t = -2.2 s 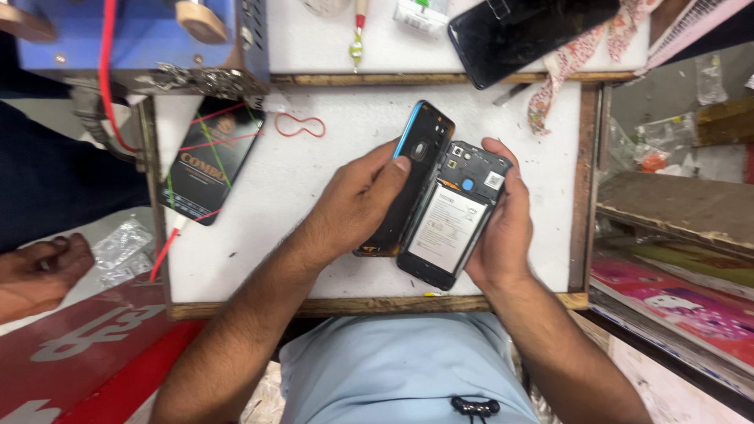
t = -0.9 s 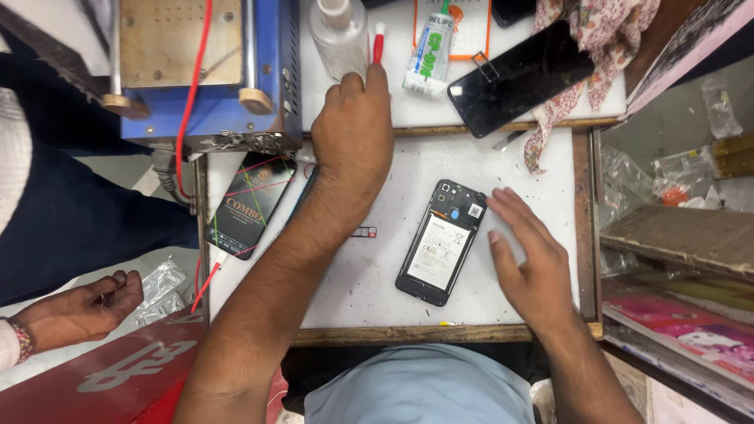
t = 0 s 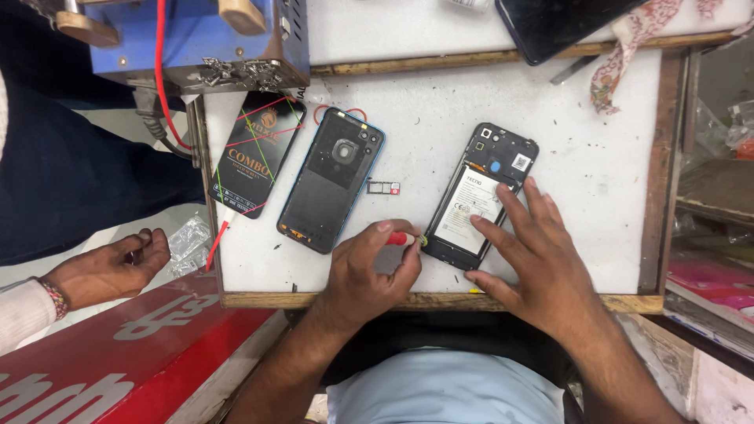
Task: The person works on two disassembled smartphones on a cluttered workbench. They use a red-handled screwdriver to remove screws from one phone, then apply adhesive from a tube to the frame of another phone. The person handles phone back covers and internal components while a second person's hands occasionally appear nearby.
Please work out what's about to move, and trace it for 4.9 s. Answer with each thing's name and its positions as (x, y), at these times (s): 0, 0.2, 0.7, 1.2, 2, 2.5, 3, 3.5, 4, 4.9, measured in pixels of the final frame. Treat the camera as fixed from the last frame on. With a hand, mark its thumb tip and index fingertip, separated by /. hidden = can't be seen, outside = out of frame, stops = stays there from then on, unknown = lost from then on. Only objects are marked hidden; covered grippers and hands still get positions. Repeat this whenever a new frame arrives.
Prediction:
blue-edged phone back cover: (331, 180) (331, 180) (331, 180) (331, 180) (331, 180) (331, 180) (331, 180) (331, 180) (326, 185) (368, 197)
opened phone with white battery: (481, 197) (484, 200) (462, 182) (465, 183) (463, 191) (461, 199) (460, 195) stops
red-handled screwdriver: (403, 239) (413, 242) (428, 251) (421, 249) (409, 247) (402, 252) (405, 253) (376, 261) hidden hidden
left hand: (413, 246)/(387, 228) (424, 240)/(403, 226) (446, 270)/(432, 260) (448, 261)/(434, 234) (427, 253)/(403, 226) (424, 256)/(404, 226) (424, 255)/(400, 237) (400, 254)/(371, 237) (322, 235)/(279, 204) (354, 243)/(331, 210)
right hand: (472, 283)/(475, 224) (470, 284)/(475, 225) (483, 264)/(474, 226) (477, 270)/(477, 230) (477, 275)/(468, 251) (466, 260)/(460, 240) (456, 258)/(453, 239) (429, 261)/(416, 239) (424, 245)/(409, 233) (383, 248)/(384, 229)

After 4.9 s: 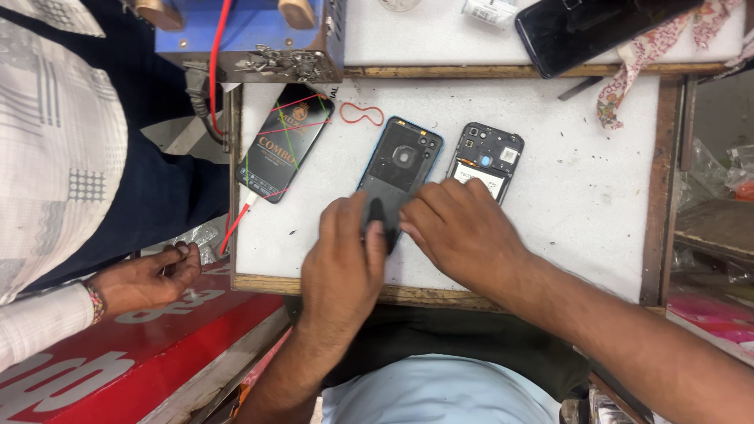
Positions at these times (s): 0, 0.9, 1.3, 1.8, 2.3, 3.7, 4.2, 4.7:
red-handled screwdriver: hidden (401, 243) hidden hidden hidden hidden (408, 240) (360, 211)
left hand: (378, 226)/(360, 191) (420, 246)/(399, 227) (441, 257)/(432, 234) (425, 256)/(443, 239) (422, 267)/(441, 253) (419, 263)/(451, 239) (422, 245)/(412, 219) (372, 216)/(331, 164)
right hand: (405, 232)/(408, 214) (490, 253)/(484, 235) stops

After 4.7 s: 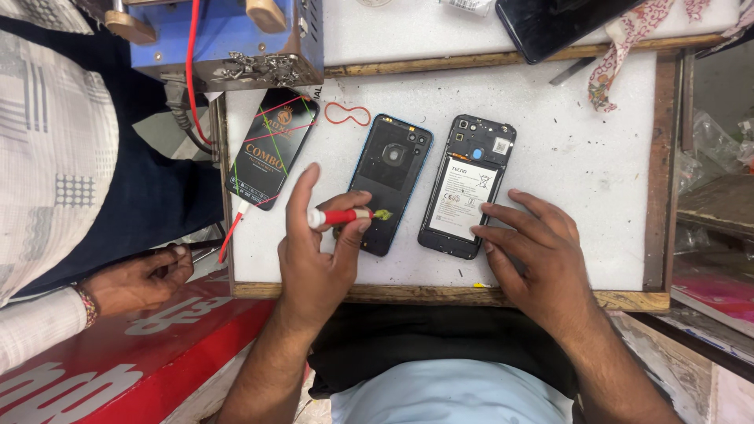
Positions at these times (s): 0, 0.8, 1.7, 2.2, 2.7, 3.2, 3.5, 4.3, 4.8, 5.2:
red-handled screwdriver: (348, 217) (349, 209) hidden hidden hidden hidden hidden hidden (368, 242) (321, 246)
left hand: (360, 221)/(315, 171) (360, 216)/(356, 208) (475, 250)/(459, 222) (471, 259)/(448, 237) (459, 250)/(474, 228) (466, 259)/(467, 235) (458, 254)/(461, 224) (453, 261)/(459, 235) (394, 239)/(357, 211) (349, 239)/(304, 222)
right hand: (488, 248)/(478, 232) (490, 248)/(480, 232) (489, 246)/(480, 229) (490, 247)/(481, 229) (492, 249)/(481, 228) (488, 250)/(479, 230) (485, 249)/(478, 230) (483, 257)/(476, 238) (435, 254)/(434, 229) (397, 225)/(381, 208)

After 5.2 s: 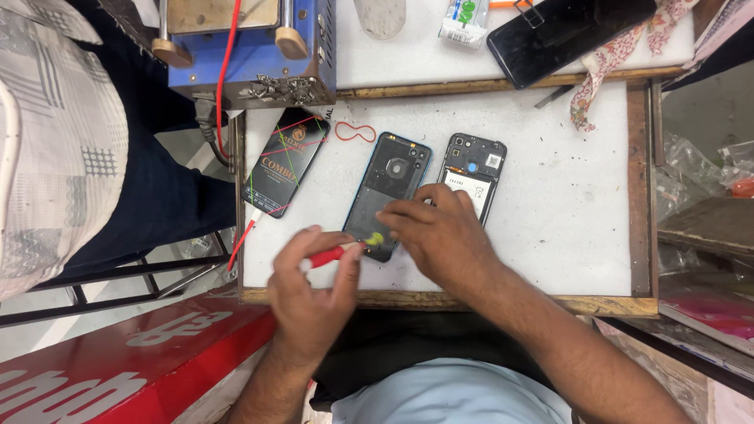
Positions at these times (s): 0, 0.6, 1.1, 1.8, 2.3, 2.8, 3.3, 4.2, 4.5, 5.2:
red-handled screwdriver: (336, 252) (426, 258) hidden hidden hidden hidden (448, 269) (442, 250) (449, 256) (466, 272)
left hand: (361, 247)/(322, 228) (442, 261)/(428, 236) (458, 271)/(477, 253) (462, 272)/(455, 253) (451, 268)/(469, 243) (448, 276)/(464, 261) (458, 291)/(469, 269) (458, 256)/(447, 233) (460, 284)/(471, 272) (477, 269)/(481, 248)
right hand: (404, 237)/(389, 221) (493, 261)/(480, 241) (490, 261)/(482, 242) (489, 258)/(481, 241) (465, 278)/(466, 241) (464, 277)/(464, 241) (466, 275)/(464, 242) (484, 260)/(484, 252) (486, 260)/(481, 249) (480, 266)/(479, 256)

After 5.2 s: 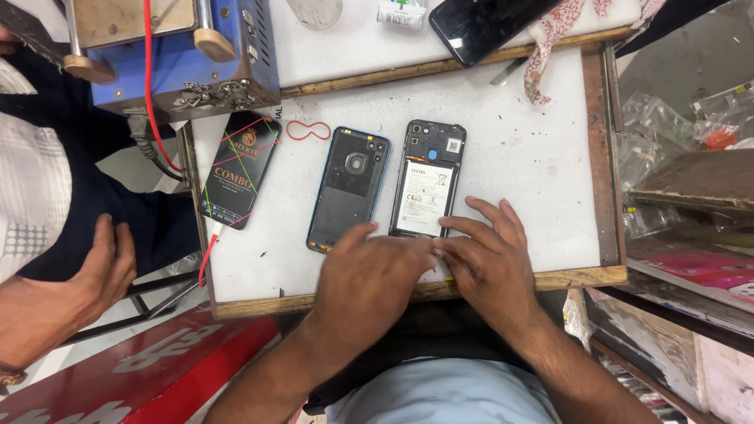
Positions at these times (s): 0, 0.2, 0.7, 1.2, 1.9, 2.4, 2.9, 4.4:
red-handled screwdriver: (418, 268) (424, 272) (416, 266) (408, 259) (403, 245) (417, 245) (449, 258) (447, 261)
left hand: (429, 263)/(427, 243) (426, 287)/(445, 267) (418, 280)/(437, 261) (424, 260)/(413, 240) (421, 247)/(402, 220) (436, 245)/(421, 225) (455, 276)/(471, 258) (452, 273)/(465, 257)
right hand: (443, 255)/(440, 245) (442, 257)/(439, 244) (454, 256)/(438, 239) (440, 263)/(436, 249) (469, 239)/(464, 235) (470, 246)/(473, 237) (473, 251)/(464, 236) (362, 195)/(330, 192)

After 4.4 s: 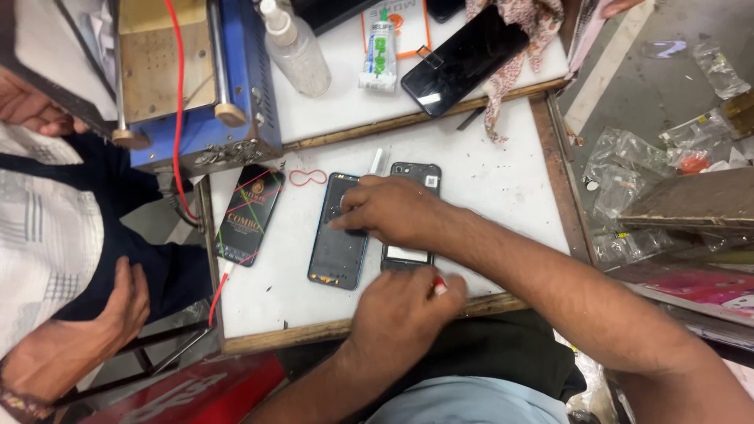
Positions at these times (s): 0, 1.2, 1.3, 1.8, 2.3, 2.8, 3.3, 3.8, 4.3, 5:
opened phone with white battery: (410, 220) (422, 224) stops
red-handled screwdriver: (439, 284) (336, 274) (329, 280) (359, 278) (334, 270) (389, 260) (378, 252) (314, 257) (306, 256) (306, 256)
small black speaker cover plate: (417, 275) (417, 275) (417, 275) (417, 275) (417, 275) (424, 272) (419, 267) (354, 251) stops
left hand: (444, 296)/(455, 280) (355, 276)/(309, 248) (350, 278)/(307, 253) (377, 277)/(344, 255) (358, 272)/(321, 244) (399, 285)/(400, 264) (390, 279)/(392, 261) (343, 273)/(331, 256) (380, 289)/(380, 270) (403, 281)/(404, 270)
right hand: (364, 230)/(335, 227) (436, 292)/(437, 263) (436, 290)/(439, 264) (437, 291)/(443, 274) (438, 285)/(442, 271) (442, 277)/(445, 267) (440, 286)/(450, 267) (440, 283)/(439, 269) (438, 283)/(435, 272) (435, 291)/(425, 264)

